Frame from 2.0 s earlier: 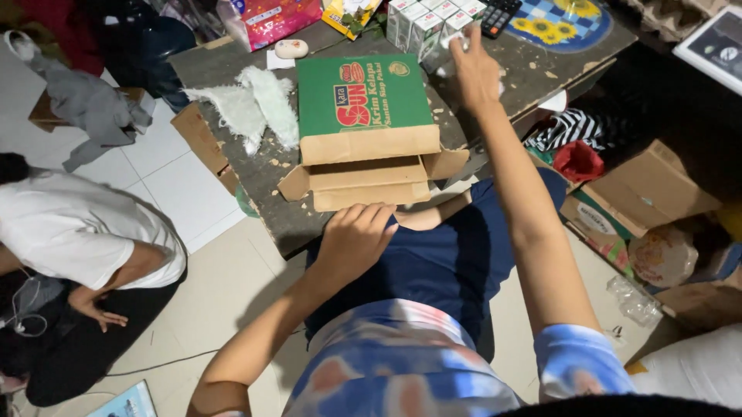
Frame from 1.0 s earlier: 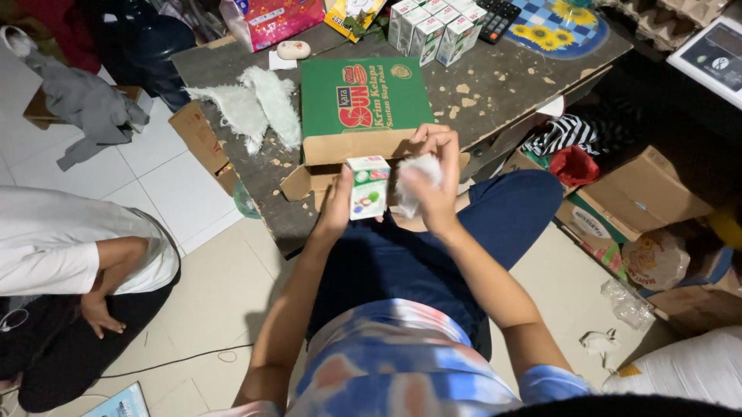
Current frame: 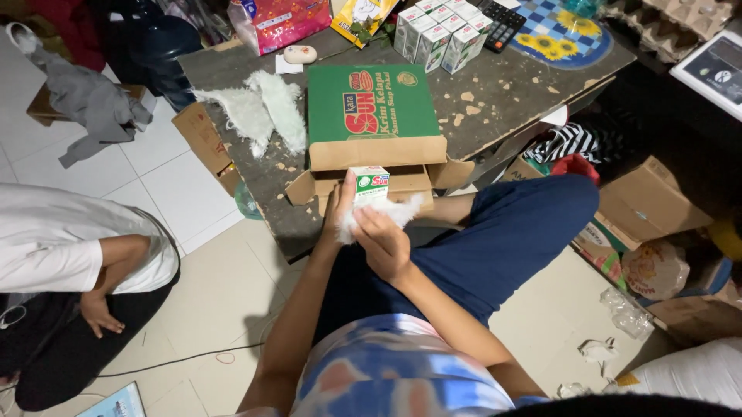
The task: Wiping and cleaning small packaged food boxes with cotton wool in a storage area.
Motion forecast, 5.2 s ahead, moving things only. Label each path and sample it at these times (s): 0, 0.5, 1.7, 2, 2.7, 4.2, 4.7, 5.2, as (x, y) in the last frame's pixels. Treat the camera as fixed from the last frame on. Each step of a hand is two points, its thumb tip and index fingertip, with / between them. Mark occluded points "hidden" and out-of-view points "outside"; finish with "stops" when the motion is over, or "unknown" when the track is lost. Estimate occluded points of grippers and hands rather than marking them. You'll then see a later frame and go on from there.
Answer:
small wad of white cotton wool: (378, 215) (379, 203) (388, 204) (388, 200) (403, 199) (389, 205) (373, 216) (390, 201)
left hand: (351, 171)/(371, 197) (354, 174)/(369, 201) (370, 172)/(377, 208) (360, 172)/(368, 208) (364, 173)/(371, 207) (359, 166)/(376, 192) (359, 168)/(376, 191) (356, 174)/(375, 190)
right hand: (363, 233)/(351, 225) (375, 211)/(372, 210) (382, 210)/(372, 214) (378, 206)/(373, 209) (383, 208)/(377, 209) (375, 212)/(371, 218) (369, 219)/(361, 225) (385, 212)/(381, 213)

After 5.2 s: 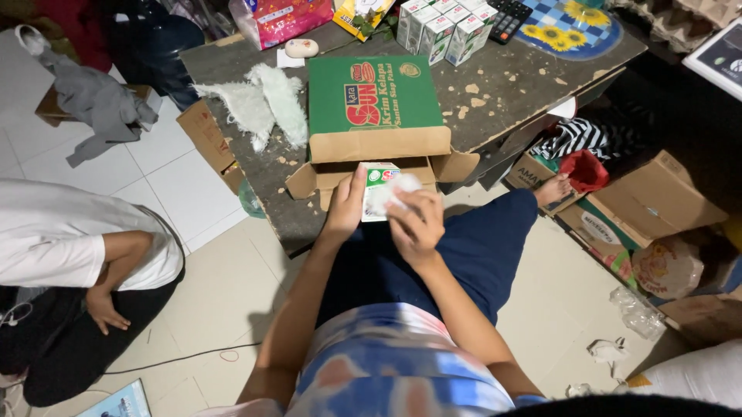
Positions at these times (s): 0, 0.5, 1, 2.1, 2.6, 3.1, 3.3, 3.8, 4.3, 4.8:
small wad of white cotton wool: (393, 193) (367, 208) (371, 192) (384, 164) (377, 180) (354, 203) (384, 190) (370, 198) (392, 175) (370, 197)
left hand: (360, 167)/(379, 183) (374, 195)/(374, 171) (371, 187)/(368, 177) (354, 164)/(375, 173) (358, 168)/(373, 185) (362, 180)/(364, 171) (357, 170)/(375, 187) (355, 171)/(372, 191) (359, 170)/(377, 190) (356, 165)/(369, 181)
right hand: (388, 205)/(384, 205) (367, 219)/(360, 221) (371, 199)/(363, 202) (385, 173)/(377, 167) (378, 188)/(371, 174) (364, 205)/(353, 205) (377, 194)/(367, 198) (376, 200)/(360, 207) (391, 183)/(379, 186) (364, 202)/(350, 209)

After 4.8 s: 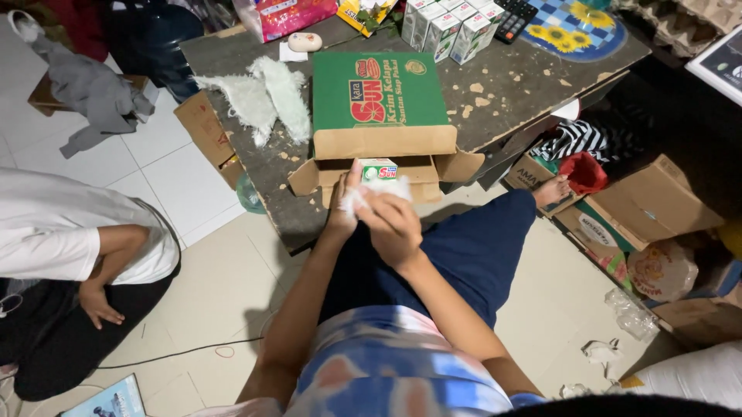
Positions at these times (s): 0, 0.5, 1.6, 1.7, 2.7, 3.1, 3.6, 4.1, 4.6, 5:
small white and green coconut cream carton: (377, 183) (375, 195) (372, 193) (370, 192) (373, 198) (371, 194) (381, 191) (376, 187) (370, 194) (367, 194)
small wad of white cotton wool: (373, 195) (387, 174) (375, 184) (390, 170) (382, 179) (385, 178) (389, 192) (361, 188) (374, 171) (369, 166)
left hand: (357, 162)/(370, 178) (359, 165)/(372, 182) (355, 166)/(369, 175) (349, 163)/(369, 172) (359, 163)/(364, 172) (351, 170)/(371, 176) (363, 169)/(380, 184) (360, 159)/(371, 165) (361, 155)/(349, 163) (352, 165)/(357, 167)
right hand: (367, 199)/(353, 206) (384, 189)/(373, 190) (370, 198)/(359, 199) (380, 183)/(371, 184) (375, 188)/(365, 193) (379, 190)/(369, 192) (381, 201)/(372, 201) (366, 191)/(357, 191) (375, 177)/(380, 169) (371, 172)/(377, 180)

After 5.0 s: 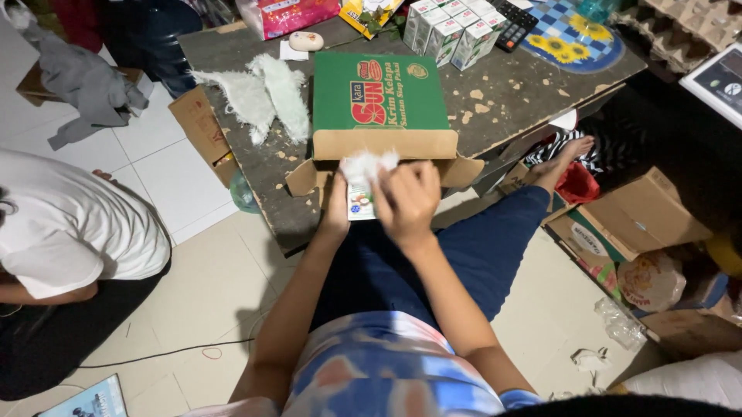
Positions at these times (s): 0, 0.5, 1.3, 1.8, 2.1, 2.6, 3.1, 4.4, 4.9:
small white and green coconut cream carton: (363, 195) (374, 184) (369, 200) (366, 197) (370, 196) (383, 185) (387, 171) (380, 172) (376, 178)
small wad of white cotton wool: (368, 167) (344, 188) (363, 179) (376, 174) (378, 166) (376, 175) (367, 185) (356, 186) (391, 178)
left hand: (349, 165)/(353, 168) (349, 184)/(356, 164) (356, 174)/(370, 178) (354, 160)/(346, 165) (353, 176)/(358, 167) (364, 190)/(371, 174) (357, 172)/(371, 165) (358, 166)/(367, 162) (355, 160)/(373, 172)
right hand: (369, 173)/(375, 181) (358, 184)/(365, 205) (371, 179)/(381, 195) (376, 178)/(384, 186) (382, 171)/(388, 184) (377, 176)/(388, 180) (380, 186)/(375, 186) (367, 185)/(362, 183) (392, 184)/(387, 178)

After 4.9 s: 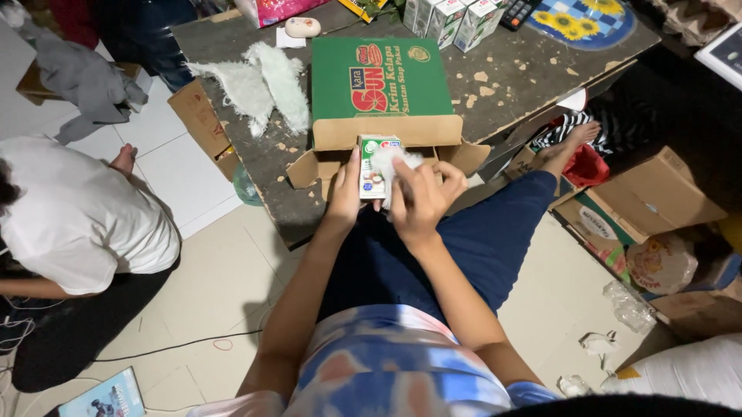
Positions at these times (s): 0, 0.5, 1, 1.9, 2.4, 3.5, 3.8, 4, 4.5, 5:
small white and green coconut cream carton: (377, 167) (384, 166) (377, 164) (403, 95) (412, 101) (412, 126) (398, 122) (395, 118) (415, 131) (415, 130)
small wad of white cotton wool: (392, 167) (397, 182) (359, 188) (404, 113) (404, 131) (399, 124) (402, 134) (381, 152) (432, 118) (398, 129)
left hand: (355, 149)/(374, 161) (357, 149)/(380, 161) (355, 161)/(364, 154) (365, 88)/(384, 80) (378, 78)/(419, 84) (382, 98)/(395, 79) (365, 88)/(382, 70) (371, 81)/(418, 78) (392, 88)/(427, 90) (392, 94)/(425, 95)
right hand: (393, 173)/(387, 167) (393, 181)/(383, 177) (367, 193)/(364, 185) (413, 119)/(414, 109) (415, 150)/(415, 130) (404, 147)/(408, 127) (412, 143)/(408, 132) (392, 152)/(393, 146) (426, 138)/(427, 136) (413, 149)/(414, 141)

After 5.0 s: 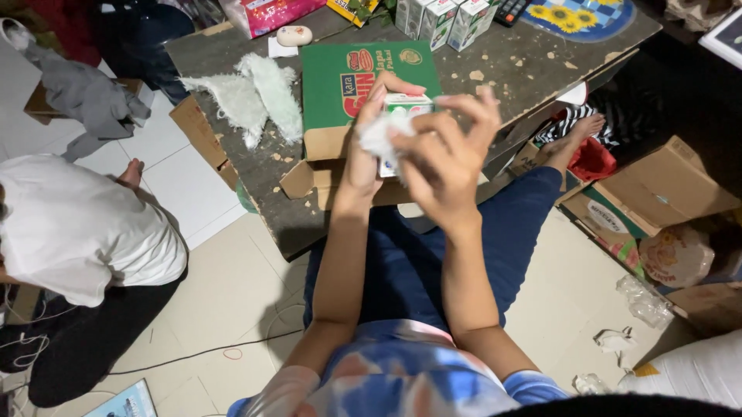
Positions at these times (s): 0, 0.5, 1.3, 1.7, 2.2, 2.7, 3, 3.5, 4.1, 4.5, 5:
small white and green coconut cream carton: (403, 133) (404, 136) (400, 142) (395, 149) (399, 154) (404, 167) (400, 145) (409, 137) (404, 130) (399, 117) (409, 107)
small wad of white cotton wool: (386, 133) (398, 149) (397, 141) (396, 138) (412, 118) (395, 136) (412, 123) (382, 150) (396, 161) (367, 150) (423, 134)
left hand: (379, 99)/(412, 98) (378, 100)/(418, 96) (384, 103)/(419, 106) (377, 110)/(410, 114) (385, 111)/(415, 109) (407, 109)/(434, 116) (370, 104)/(412, 103) (384, 106)/(422, 108) (367, 97)/(408, 90) (346, 106)/(387, 81) (383, 109)/(429, 91)
right hand: (403, 152)/(402, 144) (410, 159)/(414, 158) (403, 159)/(404, 152) (404, 156)/(404, 153) (410, 148)/(407, 134) (405, 163)/(401, 149) (410, 155)/(411, 144) (393, 171)/(397, 164) (405, 179)/(412, 173) (386, 172)/(377, 154) (434, 156)/(446, 138)

